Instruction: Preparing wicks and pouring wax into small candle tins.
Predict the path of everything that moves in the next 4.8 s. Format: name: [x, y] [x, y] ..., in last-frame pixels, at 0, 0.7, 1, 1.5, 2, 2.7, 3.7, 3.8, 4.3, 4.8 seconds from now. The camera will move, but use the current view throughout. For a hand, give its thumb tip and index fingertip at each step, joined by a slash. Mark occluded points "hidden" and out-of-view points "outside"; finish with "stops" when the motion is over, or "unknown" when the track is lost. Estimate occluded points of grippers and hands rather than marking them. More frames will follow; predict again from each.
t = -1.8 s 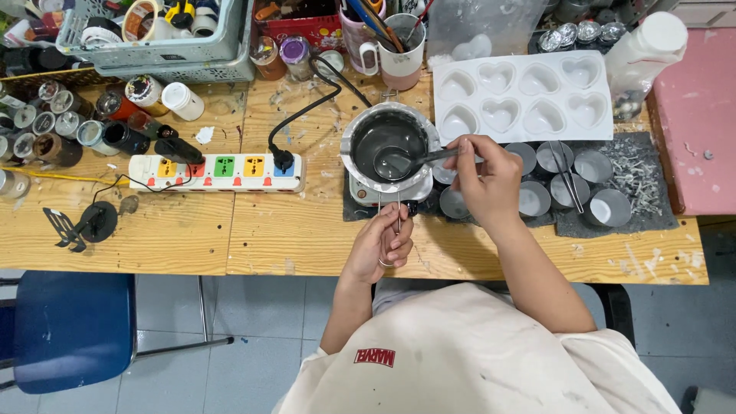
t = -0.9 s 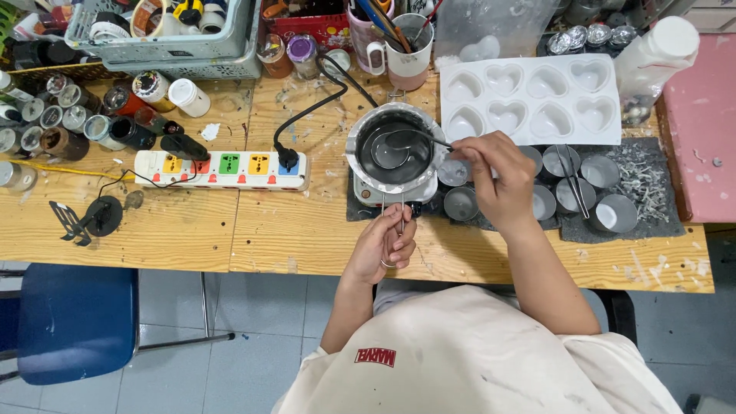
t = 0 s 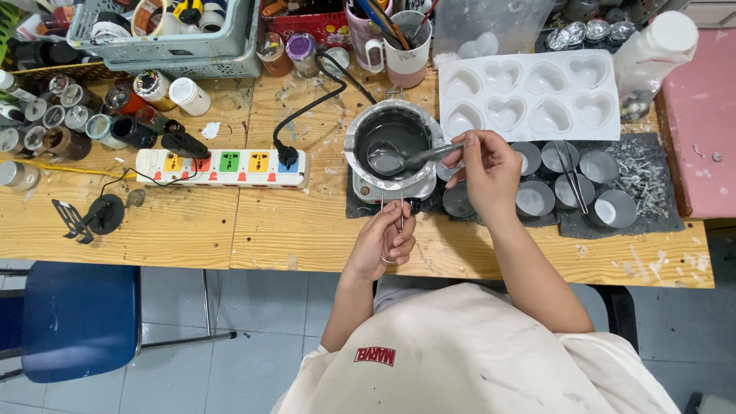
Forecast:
metal spoon: [430, 154] [440, 127] [426, 141] [425, 154] [429, 131] [427, 145] [433, 142] [437, 137] [430, 138] [431, 142]
small round metal candle tin: [385, 159] [385, 150] [383, 152] [381, 142] [395, 145] [397, 156] [400, 146] [398, 147] [400, 153] [387, 165]
right hand: [468, 137]/[455, 142] [473, 137]/[464, 134] [447, 149]/[444, 146] [462, 123]/[451, 133] [489, 109]/[472, 115] [468, 146]/[460, 150] [488, 133]/[475, 135] [491, 134]/[479, 133] [453, 158]/[446, 149] [477, 139]/[466, 140]

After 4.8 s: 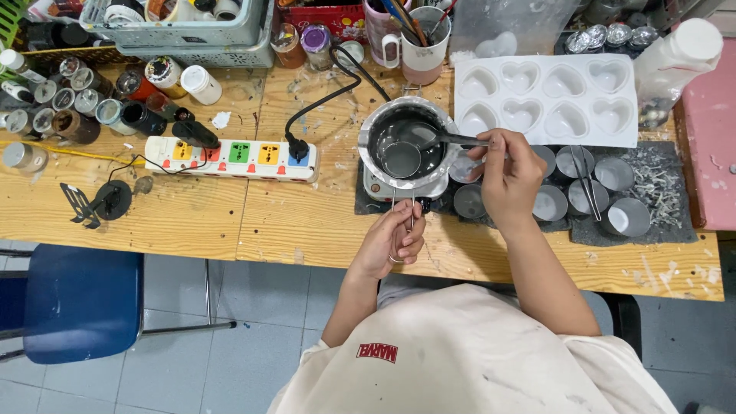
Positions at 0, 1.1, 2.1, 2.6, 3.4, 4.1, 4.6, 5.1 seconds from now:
metal spoon: [446, 138] [437, 142] [437, 151] [437, 153] [445, 132] [441, 152] [443, 130] [441, 131]
small round metal candle tin: [400, 160] [405, 160] [407, 154] [398, 158] [400, 148] [410, 137] [411, 148] [406, 150]
right hand: [494, 137]/[482, 137] [463, 158]/[461, 158] [459, 158]/[455, 159] [485, 129]/[471, 136] [468, 141]/[466, 140] [495, 114]/[479, 129] [504, 117]/[487, 120] [461, 143]/[459, 142]

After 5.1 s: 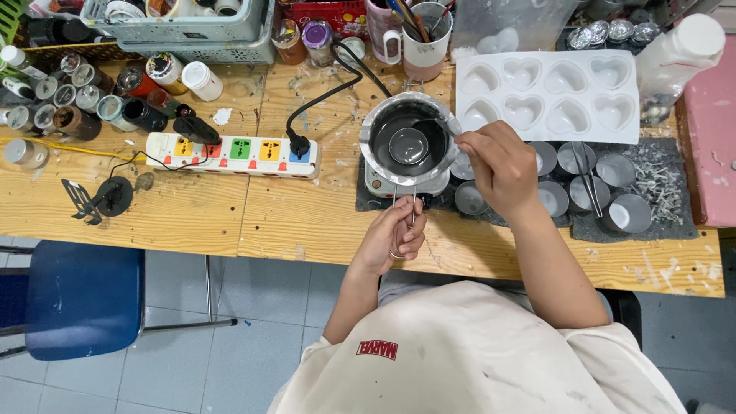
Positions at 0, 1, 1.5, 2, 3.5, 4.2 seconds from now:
metal spoon: [444, 127] [443, 149] [459, 118] [445, 139] [443, 157] [436, 141]
right hand: [464, 140]/[462, 138] [500, 114]/[483, 126] [519, 121]/[503, 125] [478, 131]/[472, 136] [458, 145]/[455, 148] [479, 123]/[467, 133]

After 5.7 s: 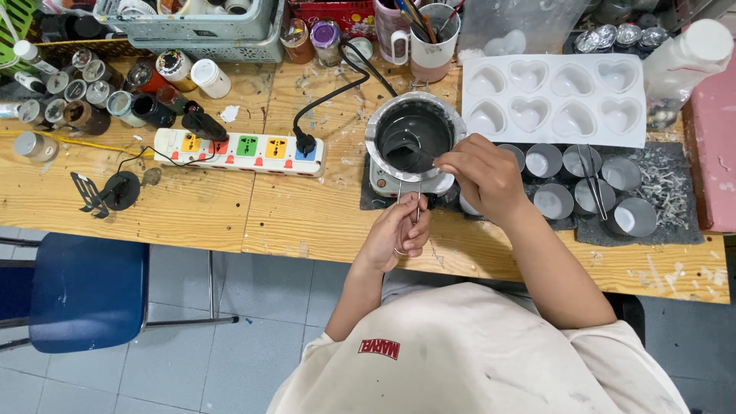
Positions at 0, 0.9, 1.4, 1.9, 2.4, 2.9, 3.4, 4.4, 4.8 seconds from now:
metal spoon: [423, 153] [421, 160] [441, 159] [421, 156] [446, 154] [422, 164] [443, 169] [426, 166] [448, 154]
small round metal candle tin: [401, 151] [399, 149] [412, 153] [403, 148] [426, 143] [405, 153] [418, 160] [407, 161] [428, 151]
right hand: [439, 164]/[443, 160] [441, 183]/[440, 173] [457, 185]/[460, 175] [441, 180]/[438, 170] [457, 181]/[458, 171] [447, 189]/[441, 178] [462, 191]/[464, 179] [447, 186]/[448, 178] [465, 178]/[465, 170]

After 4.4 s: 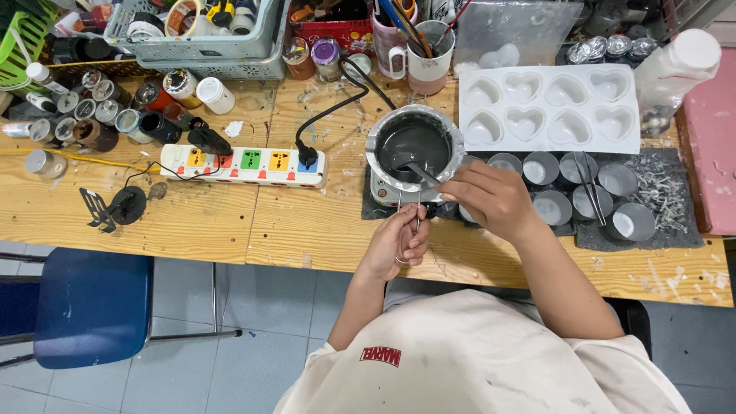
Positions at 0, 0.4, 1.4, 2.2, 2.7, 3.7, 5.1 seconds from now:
metal spoon: [423, 175] [445, 163] [442, 169] [442, 146] [441, 148] [443, 154] [452, 144]
small round metal candle tin: [405, 170] [425, 160] [418, 166] [422, 151] [410, 163] [405, 163] [398, 149]
right hand: [444, 193]/[444, 186] [462, 186]/[461, 178] [460, 189]/[462, 182] [461, 157]/[463, 156] [488, 135]/[478, 141] [493, 126]/[478, 137] [486, 169]/[491, 167]

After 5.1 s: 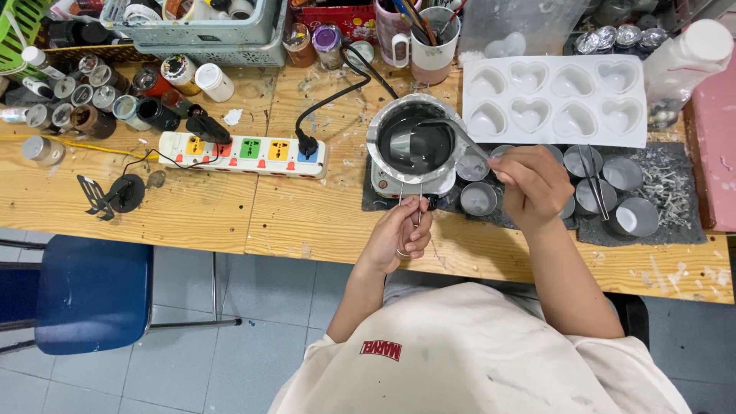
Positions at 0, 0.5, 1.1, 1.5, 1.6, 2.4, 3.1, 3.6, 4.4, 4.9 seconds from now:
metal spoon: [463, 136] [486, 149] [602, 134] [599, 154] [588, 153] [557, 174] stops
metal tweezers: [593, 183] [593, 183] [593, 183] [593, 183] [593, 183] [600, 170] [640, 155] [481, 137] [429, 126] [440, 121]
small round metal candle tin: [403, 146] [403, 146] [403, 146] [403, 146] [403, 146] [403, 146] [403, 146] [403, 146] [397, 141] [414, 115]
right hand: [492, 163]/[497, 161] [513, 180]/[515, 177] [641, 176]/[625, 166] [571, 198]/[575, 186] [560, 201]/[565, 189] [601, 197]/[615, 192] [642, 166]/[655, 166] [484, 139]/[479, 121] [430, 135]/[424, 125] [472, 139]/[448, 132]

